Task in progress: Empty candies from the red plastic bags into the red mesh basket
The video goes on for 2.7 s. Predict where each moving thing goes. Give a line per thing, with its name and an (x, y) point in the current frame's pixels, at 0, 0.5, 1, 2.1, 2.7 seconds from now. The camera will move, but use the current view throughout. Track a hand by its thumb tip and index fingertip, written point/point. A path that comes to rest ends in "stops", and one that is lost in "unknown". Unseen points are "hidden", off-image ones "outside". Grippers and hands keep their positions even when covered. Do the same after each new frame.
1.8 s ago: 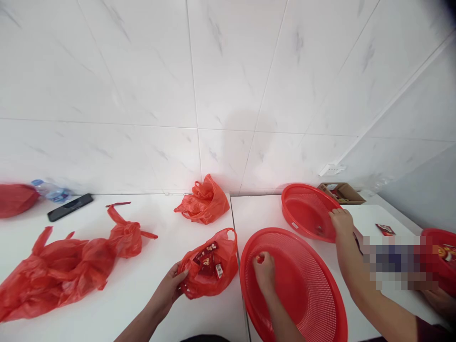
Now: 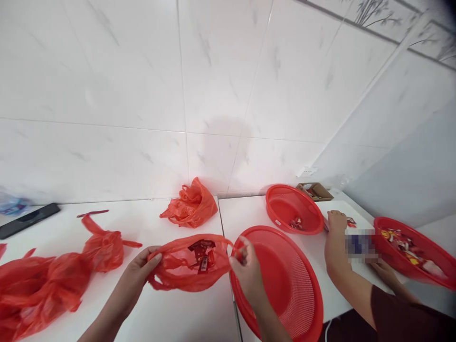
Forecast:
open red plastic bag with candies: (194, 263) (190, 282) (195, 284) (201, 280) (184, 282)
left hand: (164, 255)/(167, 250) (174, 268)/(171, 264) (180, 272)/(179, 268) (164, 267)/(164, 266) (149, 267)/(144, 276)
right hand: (232, 257)/(235, 244) (218, 307)/(221, 306) (249, 269)/(263, 254) (239, 280)/(239, 274) (225, 257)/(225, 263)

